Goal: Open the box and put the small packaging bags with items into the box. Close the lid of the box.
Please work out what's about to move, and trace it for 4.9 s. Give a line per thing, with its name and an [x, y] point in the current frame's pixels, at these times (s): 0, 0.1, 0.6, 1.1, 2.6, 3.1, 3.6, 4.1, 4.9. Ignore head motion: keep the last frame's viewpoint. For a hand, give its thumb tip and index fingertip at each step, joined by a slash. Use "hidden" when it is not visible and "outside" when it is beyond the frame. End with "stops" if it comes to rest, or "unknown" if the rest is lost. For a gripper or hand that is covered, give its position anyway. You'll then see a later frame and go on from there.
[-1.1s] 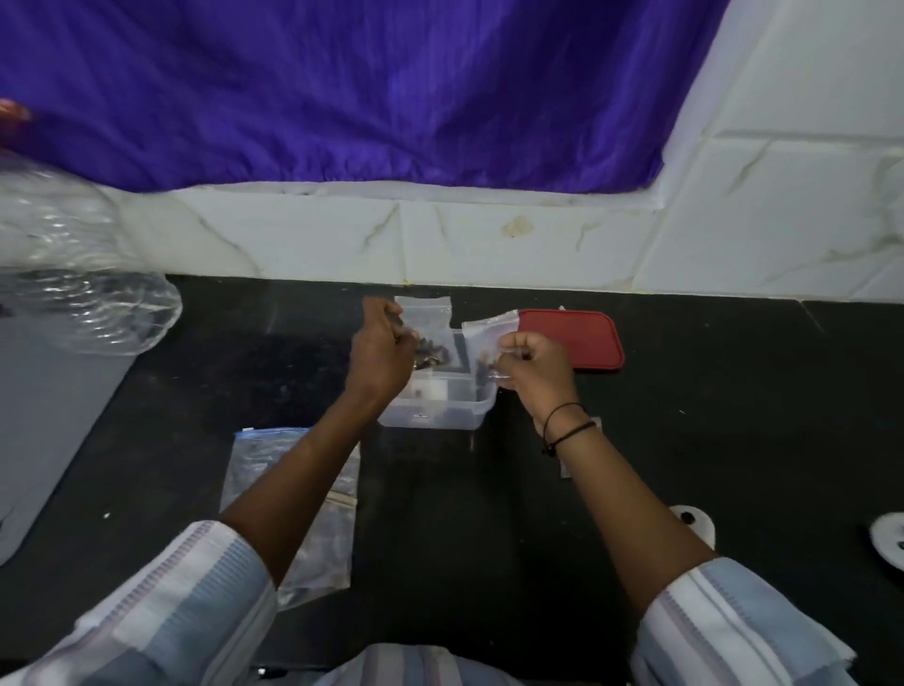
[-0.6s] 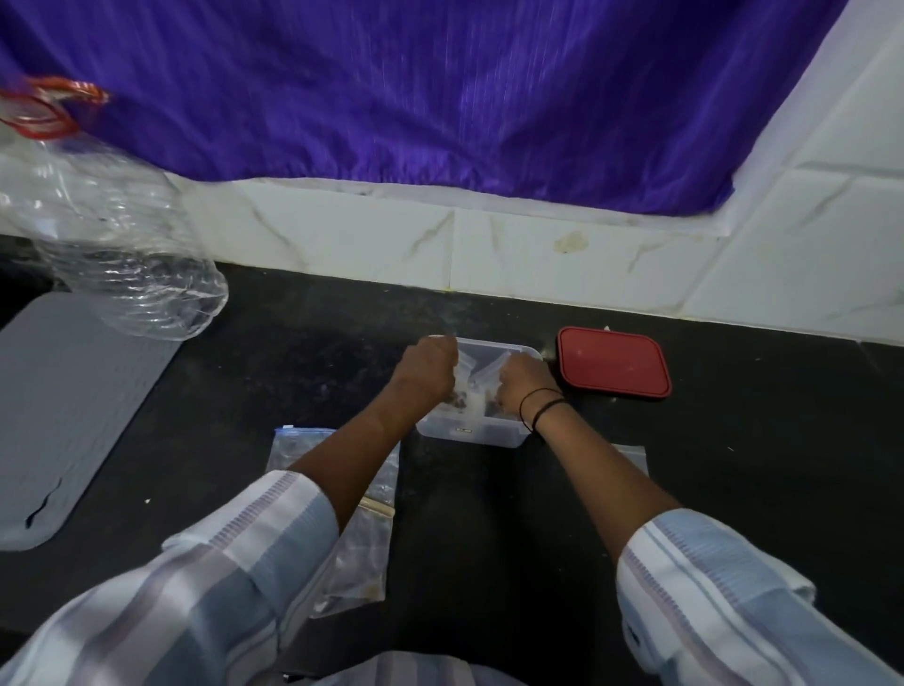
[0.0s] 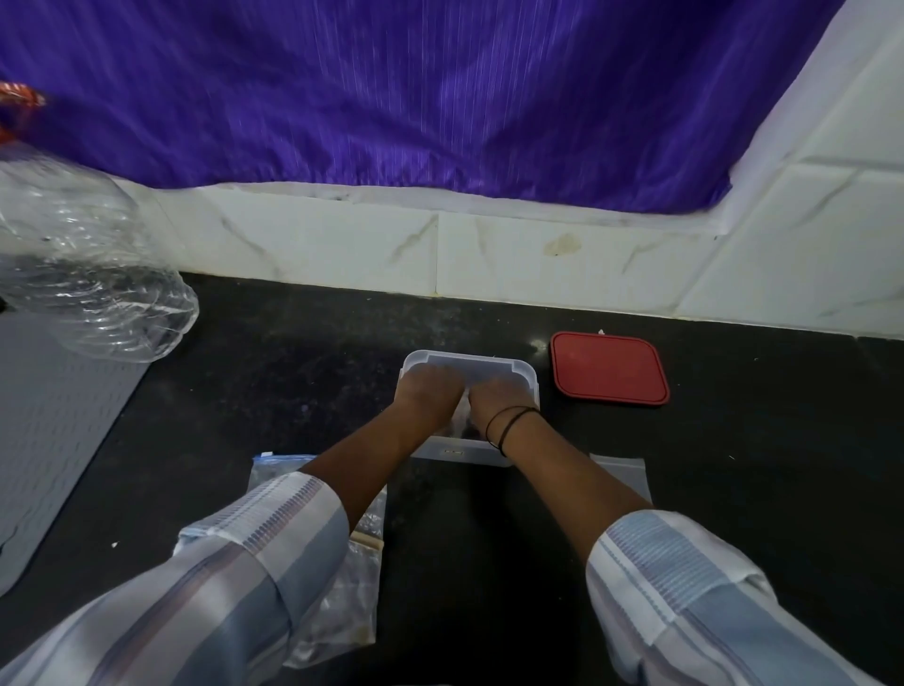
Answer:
small clear bag of dark brown items: [626, 478] [626, 478] [626, 478] [621, 488] hidden [492, 414] [492, 414] [492, 414] hidden
red plastic box lid: [609, 368] [609, 368] [609, 368] [609, 368] [609, 368] [609, 368] [609, 368] [619, 391] [512, 411]
left hand: [445, 400]/[441, 391] [445, 404]/[440, 396] [546, 390]/[542, 398] [595, 510]/[585, 499] [388, 428]/[389, 431] [406, 404]/[398, 407] [419, 403]/[403, 383] [424, 408]/[408, 383] [448, 384]/[457, 398]
right hand: [472, 403]/[483, 396] [474, 406]/[484, 398] [601, 383]/[605, 397] [639, 500]/[650, 497] [478, 407]/[488, 399] [558, 339]/[557, 349] [577, 405]/[584, 388] [589, 412]/[590, 413] [478, 346]/[474, 338]

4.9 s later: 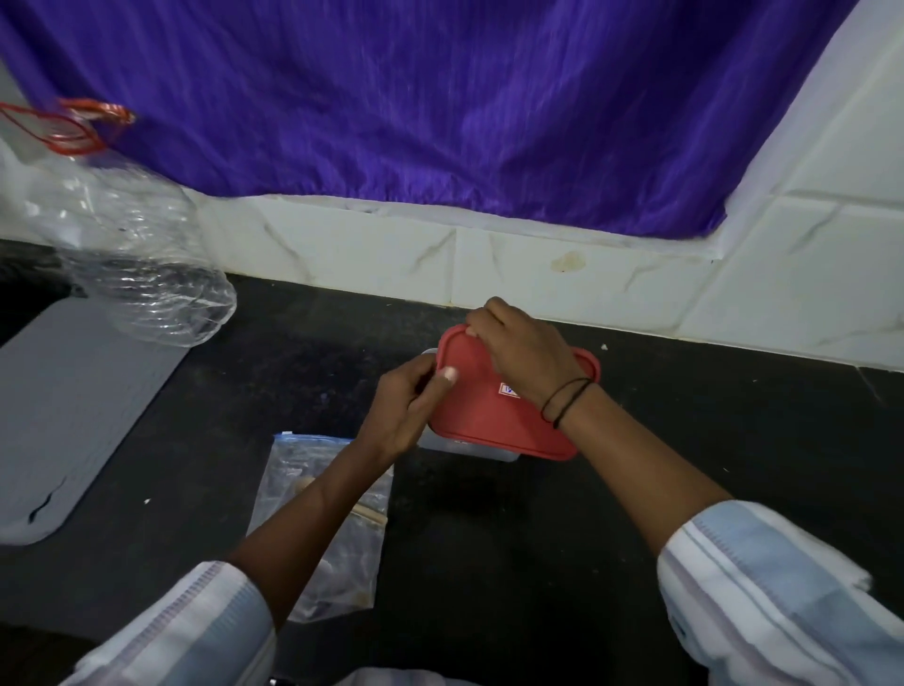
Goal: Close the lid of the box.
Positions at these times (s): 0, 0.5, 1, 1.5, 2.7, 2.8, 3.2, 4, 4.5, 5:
red plastic box lid: [508, 393] [462, 377] [469, 382] [476, 392] [473, 390] stops
small wooden spoon: [359, 509] [359, 509] [359, 509] [359, 509] [359, 509] [359, 509] [359, 509] [359, 509] [345, 497] [331, 485]
left hand: [452, 367]/[459, 380] [409, 347]/[412, 355] [412, 356]/[410, 380] [420, 363]/[412, 379] [415, 358]/[422, 355] [414, 351]/[422, 358] [424, 342]/[425, 357] [413, 347]/[415, 366] [319, 442]/[327, 446] [287, 447]/[295, 464]
right hand: [482, 337]/[478, 331] [527, 377]/[540, 377] [525, 371]/[535, 372] [542, 385]/[541, 372] [538, 366]/[528, 381] [542, 368]/[529, 383] [536, 356]/[528, 378] [532, 356]/[539, 366] [327, 499]/[332, 481] [346, 494]/[343, 488]

